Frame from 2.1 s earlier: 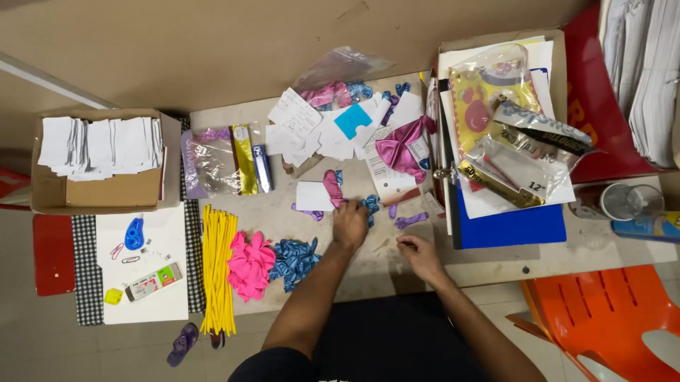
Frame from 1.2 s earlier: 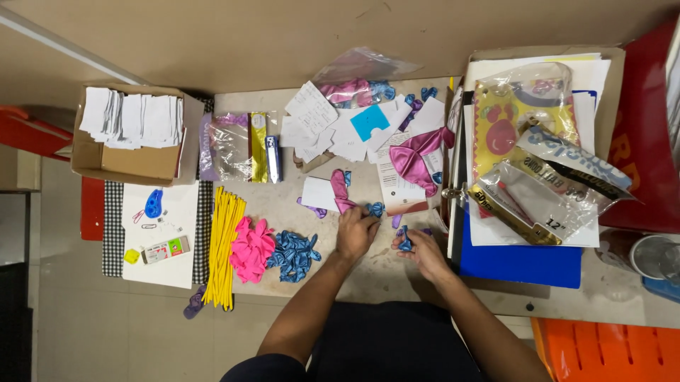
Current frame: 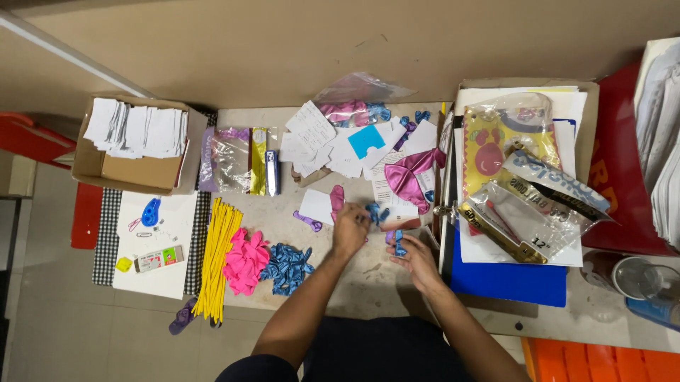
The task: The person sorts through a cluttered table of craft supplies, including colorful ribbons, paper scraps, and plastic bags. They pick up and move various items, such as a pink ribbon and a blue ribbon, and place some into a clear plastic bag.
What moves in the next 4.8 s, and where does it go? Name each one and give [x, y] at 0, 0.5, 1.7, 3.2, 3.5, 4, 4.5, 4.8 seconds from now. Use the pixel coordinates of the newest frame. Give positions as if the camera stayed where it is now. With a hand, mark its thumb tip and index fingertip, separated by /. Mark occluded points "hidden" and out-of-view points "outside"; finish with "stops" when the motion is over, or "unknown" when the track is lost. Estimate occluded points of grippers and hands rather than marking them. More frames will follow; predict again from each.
printed white and brown leaflet: [393, 206] [393, 206] [393, 206] [348, 170] [333, 179] [321, 185] stops
small metallic blue balloon: [399, 245] [378, 274] hidden hidden hidden hidden hidden hidden
small metallic blue balloon: [376, 214] [377, 270] hidden hidden hidden hidden hidden hidden
small metallic blue balloon: hidden hidden hidden [375, 217] [377, 218] [375, 206] [382, 235] [399, 248]
left hand: [368, 220]/[367, 215] [371, 266]/[369, 260] [286, 259]/[282, 243] [322, 172]/[324, 166] [301, 175]/[302, 171] [285, 185]/[283, 181] [405, 192]/[408, 186] [415, 196]/[415, 193]
right hand: [402, 240]/[394, 236] [384, 260]/[375, 263] [329, 273]/[328, 271] [375, 225]/[375, 209] [374, 225]/[376, 219] [377, 210]/[377, 204] [381, 235]/[383, 228] [395, 243]/[396, 238]

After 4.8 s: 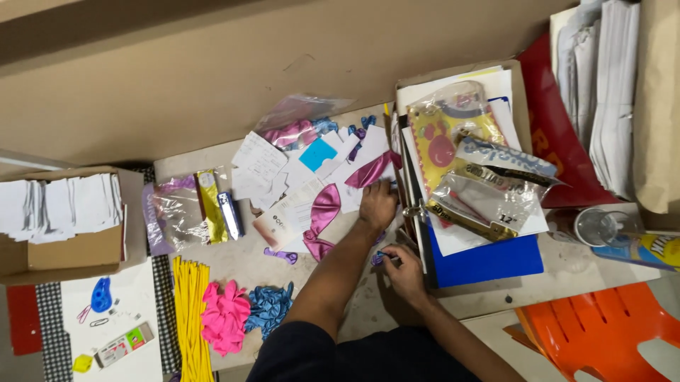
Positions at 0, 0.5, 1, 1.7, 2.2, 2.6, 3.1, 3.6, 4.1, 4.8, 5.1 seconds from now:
handwritten white paper slip: [259, 158] [259, 158] [259, 158] [259, 158] [259, 158] [259, 158] [259, 158] [259, 158] [259, 158] [270, 148] [285, 161]
small metallic blue balloon: [391, 260] [388, 257] [386, 258] [395, 265] [394, 273] [382, 271] [314, 296] hidden hidden hidden hidden
small metallic blue balloon: [386, 194] [375, 191] [365, 188] [372, 221] [379, 226] [369, 268] [309, 301] hidden hidden hidden hidden
white card with round logo: hidden hidden [374, 205] [370, 226] [368, 213] [363, 219] stops
left hand: [393, 201]/[392, 197] [393, 193]/[391, 190] [359, 192]/[357, 188] [365, 214]/[367, 208] [368, 226]/[370, 221] [364, 268]/[364, 259] [308, 306]/[305, 293] [269, 306]/[267, 281] [272, 306]/[277, 292] [277, 150]/[258, 134] [271, 156]/[253, 145]
right hand: [385, 257]/[385, 250] [386, 257]/[386, 250] [382, 257]/[382, 250] [393, 262]/[395, 250] [396, 271]/[395, 258] [387, 269]/[386, 260] [325, 292]/[325, 285] [319, 295]/[318, 288] [316, 292]/[315, 285] [374, 257]/[371, 252] [390, 254]/[387, 251]

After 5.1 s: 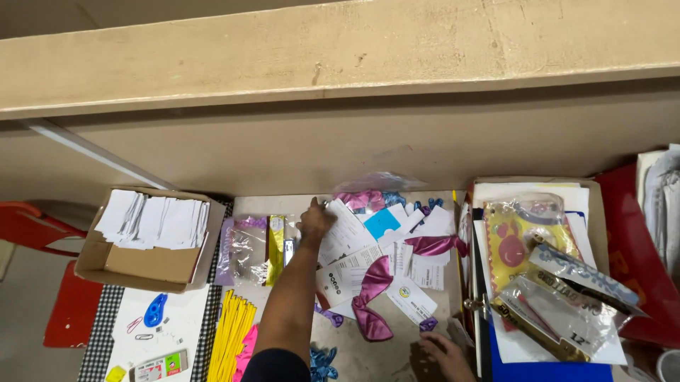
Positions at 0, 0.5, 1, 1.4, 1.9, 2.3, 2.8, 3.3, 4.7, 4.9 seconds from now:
handwritten white paper slip: [343, 224] [366, 253] [382, 283] [396, 287] [393, 270] [360, 283] [321, 266] [284, 251] stops
clear plastic zip bag: [379, 185] [379, 185] [379, 185] [385, 193] [421, 236] [376, 285] [278, 250] [279, 258] stops
left hand: [332, 216]/[318, 202] [357, 245]/[358, 234] [364, 254]/[364, 244] [344, 220]/[344, 211] [384, 315]/[388, 299] [347, 273]/[348, 258] [281, 237]/[268, 219] [378, 231]/[384, 217] [305, 361]/[303, 352] [312, 370]/[312, 358]
right hand: [425, 342]/[421, 336] [412, 297]/[410, 292] [401, 282]/[396, 271] [416, 288]/[409, 279] [408, 280]/[408, 266] [384, 283]/[384, 270] [372, 248]/[371, 214] [381, 275]/[383, 242] [341, 356]/[342, 339] [332, 371]/[336, 347]

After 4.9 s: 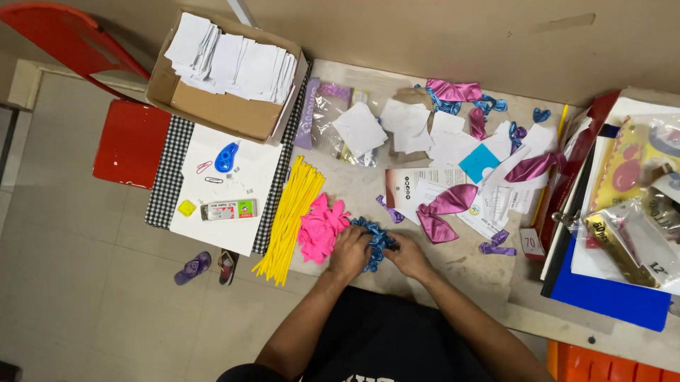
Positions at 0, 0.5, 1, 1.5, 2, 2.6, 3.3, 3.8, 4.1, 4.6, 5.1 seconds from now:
small purple balloon: [391, 210] [391, 210] [375, 201] [401, 256] [420, 255] [427, 252] [429, 251] [427, 248] [427, 248] [405, 257] [414, 256]
small purple balloon: [497, 249] [497, 249] [497, 249] [483, 244] [489, 252] [449, 275] [434, 263] [424, 262] [419, 262] [411, 261] [420, 265]
small purple balloon: [499, 237] [499, 237] [499, 237] [499, 237] [499, 237] [499, 237] [479, 244] [465, 250] [429, 260] [410, 250] [414, 264]
left hand: [369, 248]/[370, 237] [366, 252]/[371, 237] [381, 216]/[389, 210] [401, 248]/[402, 242] [423, 264]/[420, 254] [445, 272]/[444, 265] [434, 275]/[433, 260] [448, 268]/[445, 257] [434, 263]/[433, 256] [403, 252]/[404, 241] [425, 204]/[428, 198]
right hand: [383, 252]/[388, 232] [391, 239]/[384, 235] [403, 245]/[399, 240] [473, 246]/[482, 238] [488, 255]/[490, 250] [458, 279]/[456, 272] [506, 238]/[500, 230] [469, 253]/[470, 249] [443, 269]/[436, 257] [419, 247]/[416, 243] [467, 259]/[462, 254]

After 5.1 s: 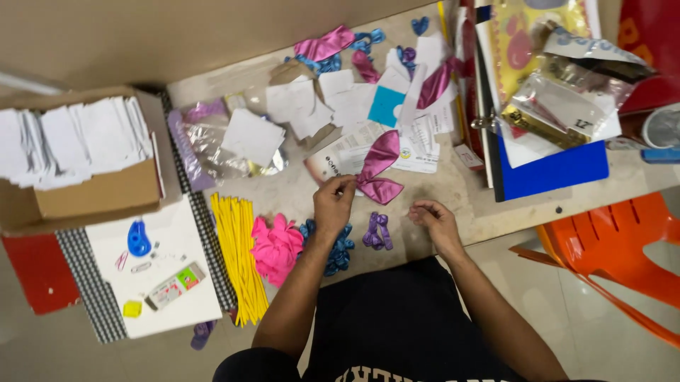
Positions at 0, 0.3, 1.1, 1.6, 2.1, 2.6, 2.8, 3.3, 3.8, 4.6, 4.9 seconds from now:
small dark purple balloon: [408, 55] [408, 55] [401, 87] [396, 109] [410, 198] [397, 214] [379, 228] stops
left hand: [353, 183]/[354, 176] [385, 168]/[385, 161] [425, 56]/[425, 38] [422, 103]/[415, 103] [415, 192]/[412, 186] [402, 211]/[399, 200] [392, 201]/[390, 193] [351, 96]/[337, 74] [345, 86]/[343, 76] [330, 71]/[327, 64] [333, 73]/[331, 70]
right hand: [421, 208]/[415, 205] [427, 195]/[423, 192] [463, 176]/[455, 176] [453, 157]/[445, 157] [427, 191]/[415, 184] [420, 193]/[411, 192] [416, 186]/[407, 186] [374, 147]/[367, 143] [362, 114]/[354, 92] [391, 129]/[385, 116] [401, 135]/[395, 125]

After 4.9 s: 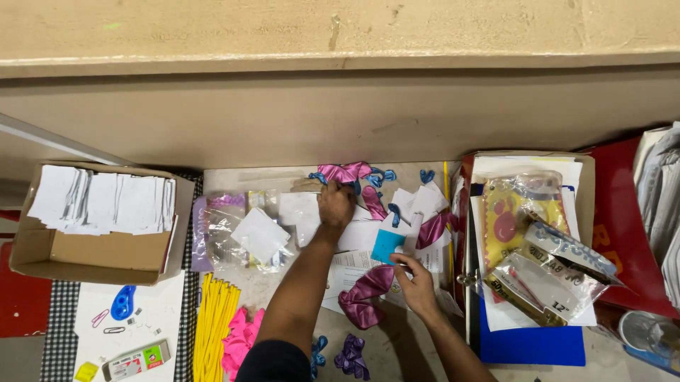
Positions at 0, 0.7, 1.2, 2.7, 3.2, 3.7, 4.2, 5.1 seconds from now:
large metallic pink balloon: [360, 311] [360, 311] [360, 311] [411, 335] [428, 341] [425, 345] [410, 355] [395, 350]
large metallic pink balloon: [375, 282] [375, 282] [375, 282] [375, 282] [375, 282] [384, 276] [372, 268] [407, 335]
small dark purple balloon: [352, 355] [352, 355] [363, 343] [338, 340] stops
left hand: [350, 195]/[348, 192] [355, 313]/[352, 313] [363, 350]/[357, 337] [401, 345]/[402, 336] [415, 360]/[424, 350] [377, 296]/[372, 290] [353, 266]/[353, 264] [384, 361]/[384, 353]
right hand: [395, 266]/[392, 255] [371, 312]/[365, 307] [390, 325]/[384, 319] [419, 343]/[419, 314] [429, 355]/[431, 328] [423, 367]/[432, 333] [414, 351]/[411, 339] [398, 362]/[402, 345]

